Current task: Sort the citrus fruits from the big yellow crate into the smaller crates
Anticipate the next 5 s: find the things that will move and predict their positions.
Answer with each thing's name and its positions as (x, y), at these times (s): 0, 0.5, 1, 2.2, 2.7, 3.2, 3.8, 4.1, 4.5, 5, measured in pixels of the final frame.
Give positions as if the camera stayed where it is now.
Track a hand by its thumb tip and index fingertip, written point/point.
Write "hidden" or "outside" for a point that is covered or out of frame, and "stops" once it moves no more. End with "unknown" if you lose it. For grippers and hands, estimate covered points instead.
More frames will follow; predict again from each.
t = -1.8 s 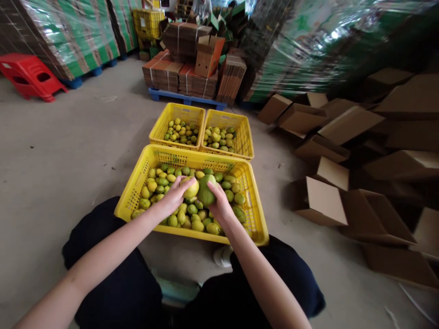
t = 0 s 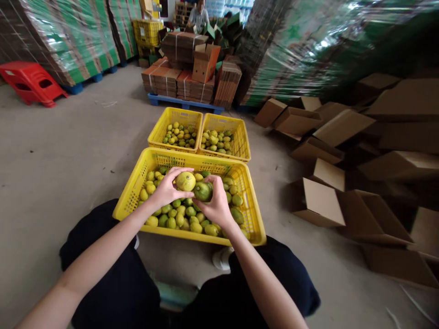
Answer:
large green citrus: (203, 191) (209, 188) (211, 192) (222, 226) hidden hidden hidden hidden hidden hidden
left hand: (195, 195)/(193, 171) (181, 172)/(191, 172) (178, 171)/(188, 175) unknown
right hand: (196, 196)/(206, 183) (213, 180)/(210, 176) (218, 180)/(207, 175) (222, 214)/(216, 212) unknown

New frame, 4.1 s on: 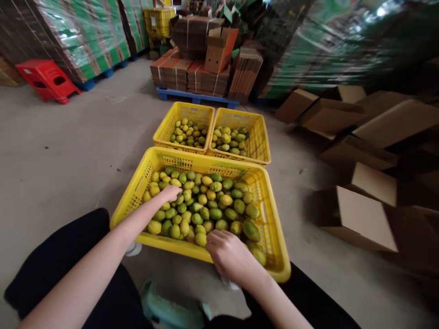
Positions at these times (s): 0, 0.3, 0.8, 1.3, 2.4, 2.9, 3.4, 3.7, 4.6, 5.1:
large green citrus: hidden hidden hidden hidden hidden hidden (202, 223) (200, 235) (207, 201) (221, 200)
oblong pale green citrus: hidden hidden hidden hidden hidden hidden hidden hidden (191, 179) (198, 195)
left hand: (175, 197)/(180, 196) (181, 194)/(184, 196) (182, 193)/(182, 196) (186, 191)/(184, 195) (185, 193)/(182, 196) (181, 197)/(175, 194) (195, 186)/(191, 191) (214, 178)/(216, 180) (187, 172)/(192, 178) (201, 211)/(195, 185)
right hand: (210, 246)/(210, 256) (227, 236)/(220, 242) (231, 241)/(219, 227) (223, 240)/(212, 221) (222, 226)/(221, 219) (211, 226)/(209, 203) (192, 234)/(200, 216) (193, 249)/(198, 225) (198, 206)/(206, 186) (210, 208)/(225, 188)

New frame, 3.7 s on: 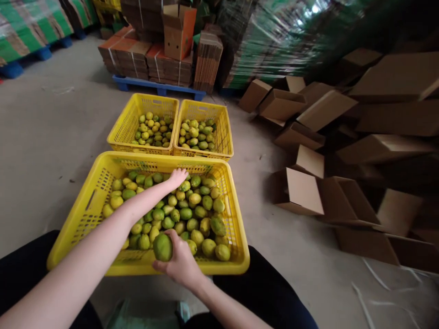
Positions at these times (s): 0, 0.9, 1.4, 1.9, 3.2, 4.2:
large green citrus: (163, 247) (157, 219) (170, 216) (169, 216) (179, 222) (181, 226)
oblong pale green citrus: hidden (141, 192) (145, 214) (141, 212) (136, 208) (137, 215)
left hand: (182, 177)/(185, 177) (134, 186)/(144, 190) (148, 234)/(143, 202) (146, 229)/(139, 201) (133, 191)/(147, 198) (138, 202)/(148, 202)
right hand: (154, 266)/(161, 235) (144, 230)/(157, 200) (159, 228)/(175, 200) (161, 224)/(171, 206) (182, 206)/(178, 204) (187, 204)/(179, 210)

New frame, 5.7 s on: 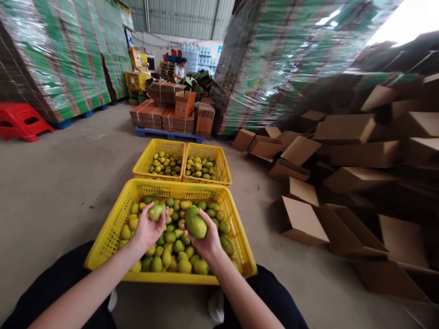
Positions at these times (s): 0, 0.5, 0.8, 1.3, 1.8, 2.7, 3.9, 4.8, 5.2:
large green citrus: (195, 222) (194, 220) (192, 213) (186, 214) (185, 215) (187, 218) (192, 217) (193, 221) (189, 224)
oblong pale green citrus: (156, 212) (167, 221) (165, 211) (169, 209) (170, 206) (171, 212) (171, 214) (165, 212) (162, 218)
left hand: (156, 206)/(163, 205) (169, 210)/(175, 212) (174, 213)/(167, 201) (177, 220)/(171, 199) (167, 198)/(172, 196) (174, 208)/(173, 208) (176, 222)/(176, 206) (161, 206)/(174, 204) (165, 204)/(167, 208)
right hand: (196, 209)/(190, 211) (198, 204)/(188, 209) (184, 220)/(197, 200) (179, 222)/(191, 205) (189, 214)/(189, 207) (180, 224)/(187, 214) (183, 225)/(193, 207) (193, 214)/(189, 213) (192, 209)/(189, 212)

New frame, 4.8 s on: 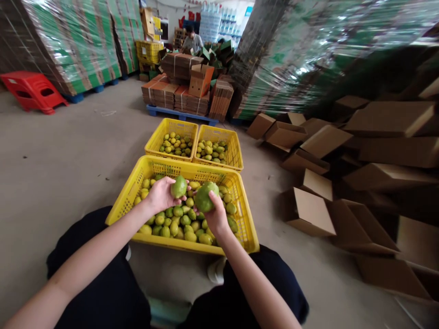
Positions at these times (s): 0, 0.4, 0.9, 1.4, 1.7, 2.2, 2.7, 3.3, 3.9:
large green citrus: (206, 197) (201, 201) (204, 203) (199, 203) (200, 203) (212, 197) (202, 197) (199, 195) (202, 212)
left hand: (176, 181)/(188, 181) (179, 180)/(181, 184) (178, 180)/(182, 183) (177, 180)/(187, 183) (177, 181)/(189, 184) (191, 199)/(191, 180) (186, 187)/(190, 175) (177, 184)/(185, 177) (181, 186)/(188, 180)
right hand: (208, 191)/(203, 190) (205, 187)/(202, 190) (207, 191)/(200, 189) (201, 193)/(199, 190) (204, 189)/(196, 188) (199, 200)/(210, 186) (208, 190)/(207, 184) (206, 186)/(199, 186) (205, 200)/(201, 198)

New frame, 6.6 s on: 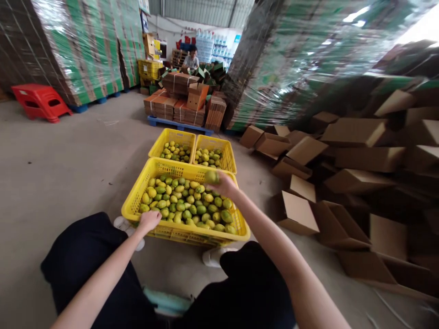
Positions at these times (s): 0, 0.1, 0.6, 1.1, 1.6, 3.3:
large green citrus: (212, 178) (217, 154) stops
yellow-green lemon: hidden hidden hidden (151, 223) (151, 223) (165, 177)
left hand: (159, 213)/(158, 220) (159, 213)/(158, 220) (159, 215)/(159, 222) (169, 197)/(167, 200) (161, 207)/(163, 206) (159, 165)/(168, 170)
right hand: (220, 171)/(217, 175) (228, 161)/(224, 167) (208, 215)/(208, 213) (204, 237)/(200, 227) (198, 232)/(195, 224) unknown

